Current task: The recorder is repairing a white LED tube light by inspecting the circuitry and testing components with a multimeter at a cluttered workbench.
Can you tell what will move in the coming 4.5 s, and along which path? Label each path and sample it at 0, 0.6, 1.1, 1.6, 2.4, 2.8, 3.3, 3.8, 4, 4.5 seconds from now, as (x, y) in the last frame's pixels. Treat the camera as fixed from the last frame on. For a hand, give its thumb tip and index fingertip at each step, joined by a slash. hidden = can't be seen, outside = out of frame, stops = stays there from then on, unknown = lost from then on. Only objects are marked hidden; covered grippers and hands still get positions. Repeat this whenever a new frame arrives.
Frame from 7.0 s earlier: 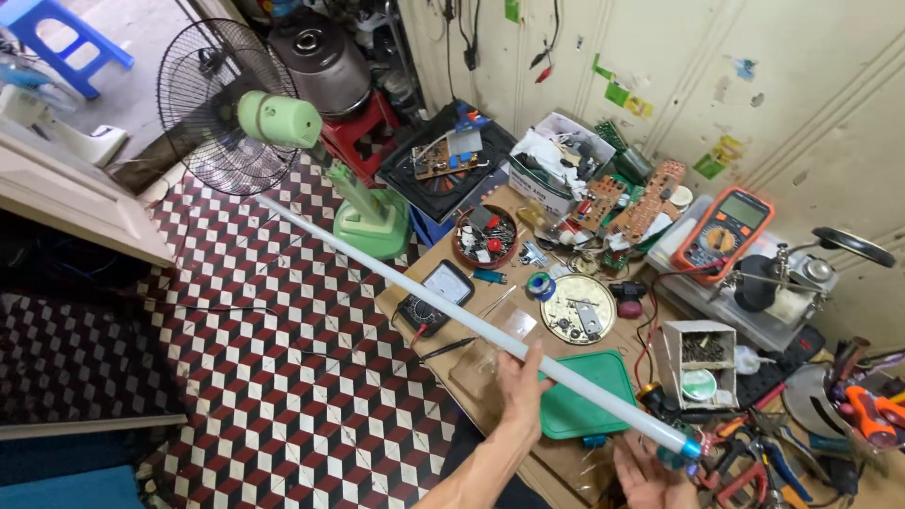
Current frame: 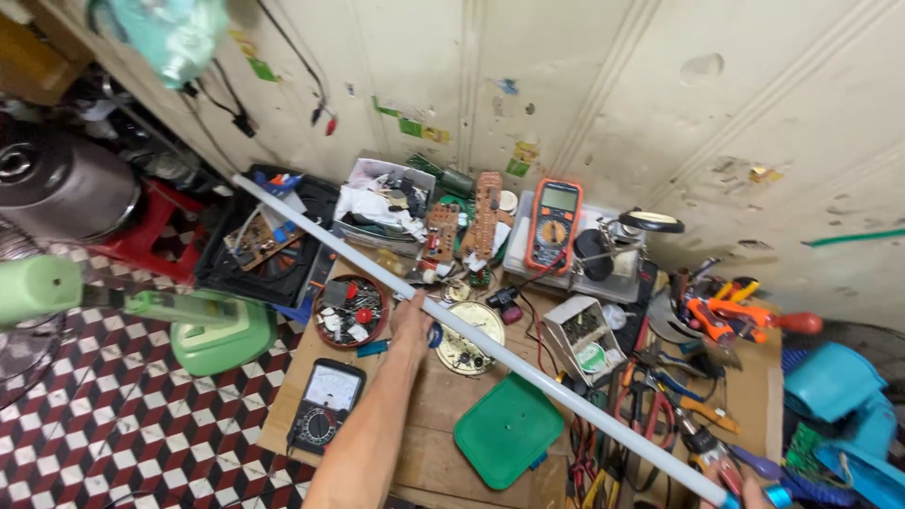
white LED tube light: (460, 325) (449, 309) (446, 313) (440, 317) (437, 318) (441, 317) (439, 319) (447, 310) (450, 308) (436, 295)
left hand: (420, 290)/(423, 291) (463, 318)/(461, 314) (536, 268)/(529, 257) (571, 232)/(559, 216) (561, 224)/(552, 226) (554, 222)/(545, 234) (538, 304)/(535, 313) (537, 289)/(544, 292) (539, 285)/(546, 288) (528, 305)/(521, 305)
right hand: (750, 484)/(741, 474) (731, 458)/(730, 448) (701, 441)/(693, 431) (700, 442)/(686, 437) (698, 447)/(682, 442) (703, 446)/(682, 441) (715, 453)/(681, 457) (704, 464)/(683, 462) (628, 416)/(632, 407) (615, 390)/(624, 395)

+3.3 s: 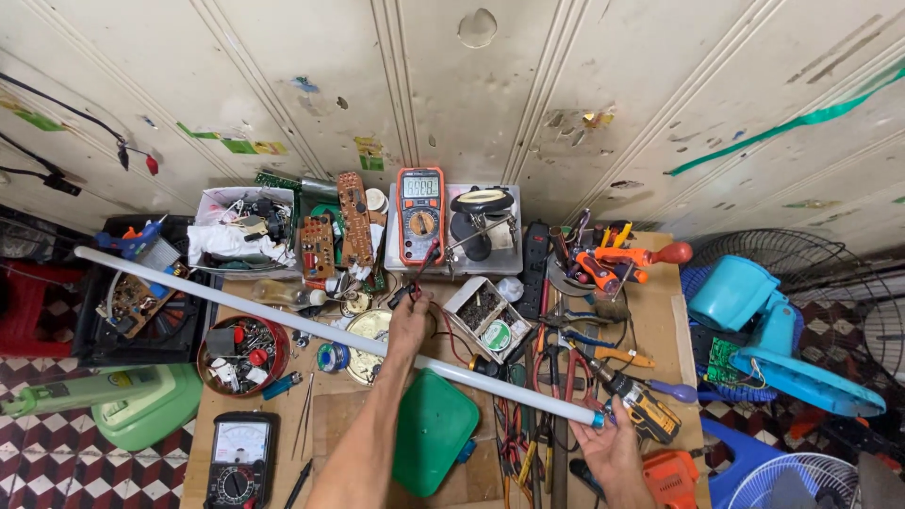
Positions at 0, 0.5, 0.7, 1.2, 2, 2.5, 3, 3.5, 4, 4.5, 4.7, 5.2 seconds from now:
white LED tube light: (337, 335) (327, 327) (325, 325) (318, 315) (310, 330) (321, 345) (320, 344) (321, 343) (300, 332) (299, 324) stops
red and black multimeter probe leads: (509, 431) (509, 431) (509, 431) (509, 431) (509, 431) (509, 431) (522, 427) (530, 456) (628, 398) (620, 333) (607, 331) (596, 313)
left hand: (427, 297)/(430, 305) (407, 289)/(419, 288) (405, 286)/(419, 285) (407, 305)/(407, 303) (427, 341)/(408, 335) (463, 353)/(468, 352) (486, 378)/(494, 372) (503, 403)/(509, 391) (469, 411)/(479, 390) (462, 395)/(474, 376) (467, 392)/(474, 371) (604, 396)/(589, 393)
right hand: (617, 397)/(593, 405) (592, 419)/(581, 417) (516, 392)/(523, 379) (508, 366)/(522, 366) (551, 349)/(567, 349) (556, 442)/(564, 431) (518, 434)/(527, 424) (550, 456)/(550, 450) (649, 406)/(645, 399) (643, 341)/(638, 329) (624, 341)/(619, 331) (616, 300)/(613, 273)

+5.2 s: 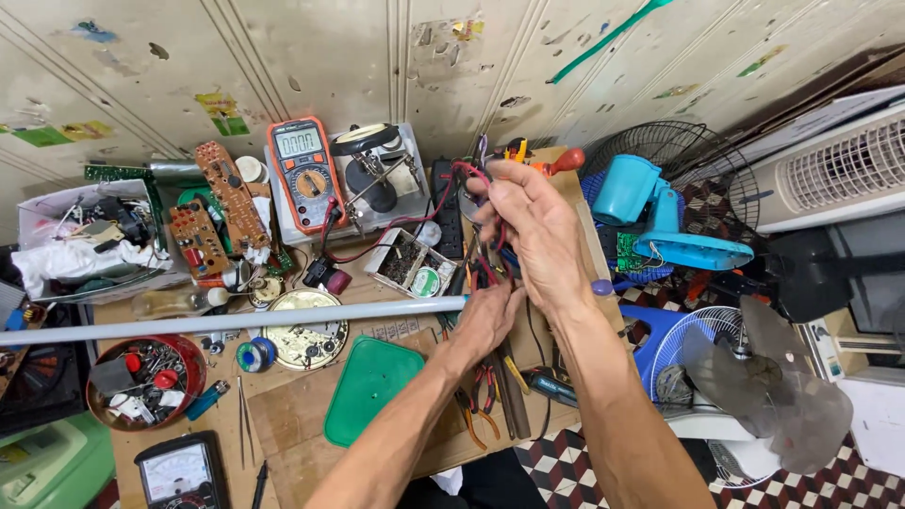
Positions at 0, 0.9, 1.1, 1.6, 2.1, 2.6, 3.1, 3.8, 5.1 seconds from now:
red and black multimeter probe leads: (484, 205) (634, 277) (718, 284) (599, 306) (594, 316) (533, 292) (504, 279) (504, 283) (515, 291)
left hand: (523, 296)/(511, 298) (502, 303)/(511, 305) (605, 249)/(608, 245) (465, 337)/(450, 326) (460, 286)/(469, 295) (458, 294)/(478, 299) (475, 304)/(478, 306) (489, 313)/(478, 303) (485, 318)/(482, 304)
right hand: (498, 189)/(491, 167) (651, 305)/(636, 283) (737, 321)/(709, 293) (592, 325)/(590, 316) (595, 322)/(578, 323) (525, 293)/(521, 296) (495, 290)/(490, 287) (496, 293)/(492, 290) (514, 298)/(509, 297)

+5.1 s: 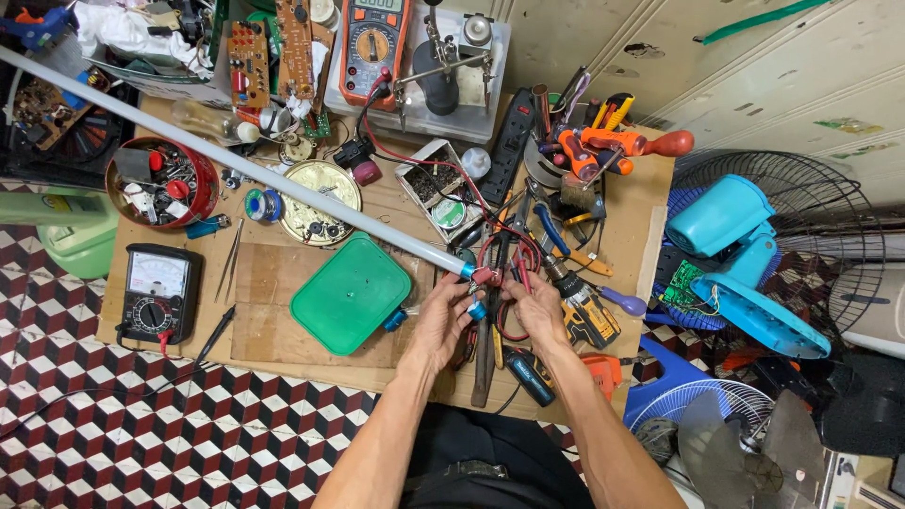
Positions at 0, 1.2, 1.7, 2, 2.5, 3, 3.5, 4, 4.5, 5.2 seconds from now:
red and black multimeter probe leads: (512, 276) (497, 300) (498, 301) (497, 300) (497, 297) (496, 297) (493, 298) (493, 299) (493, 305) (508, 305)
right hand: (507, 283)/(504, 279) (494, 307)/(490, 312) (493, 310)/(490, 314) (492, 307)/(489, 312) (495, 305)/(491, 307) (494, 304)/(489, 308) (491, 307)/(487, 310) (489, 308)/(485, 313) (489, 308)/(483, 313) (522, 303)/(527, 277)

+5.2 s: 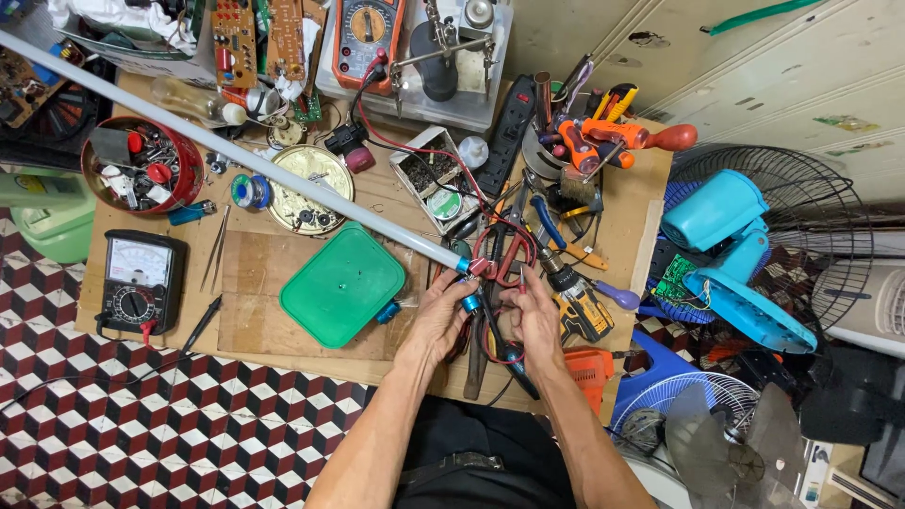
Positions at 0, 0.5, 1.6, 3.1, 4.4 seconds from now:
white LED tube light: (219, 144) (220, 144) (180, 120) stops
right hand: (519, 295)/(525, 269) (505, 276)/(494, 267) (499, 278)/(489, 265) (503, 281)/(494, 272) (501, 282)/(491, 272)

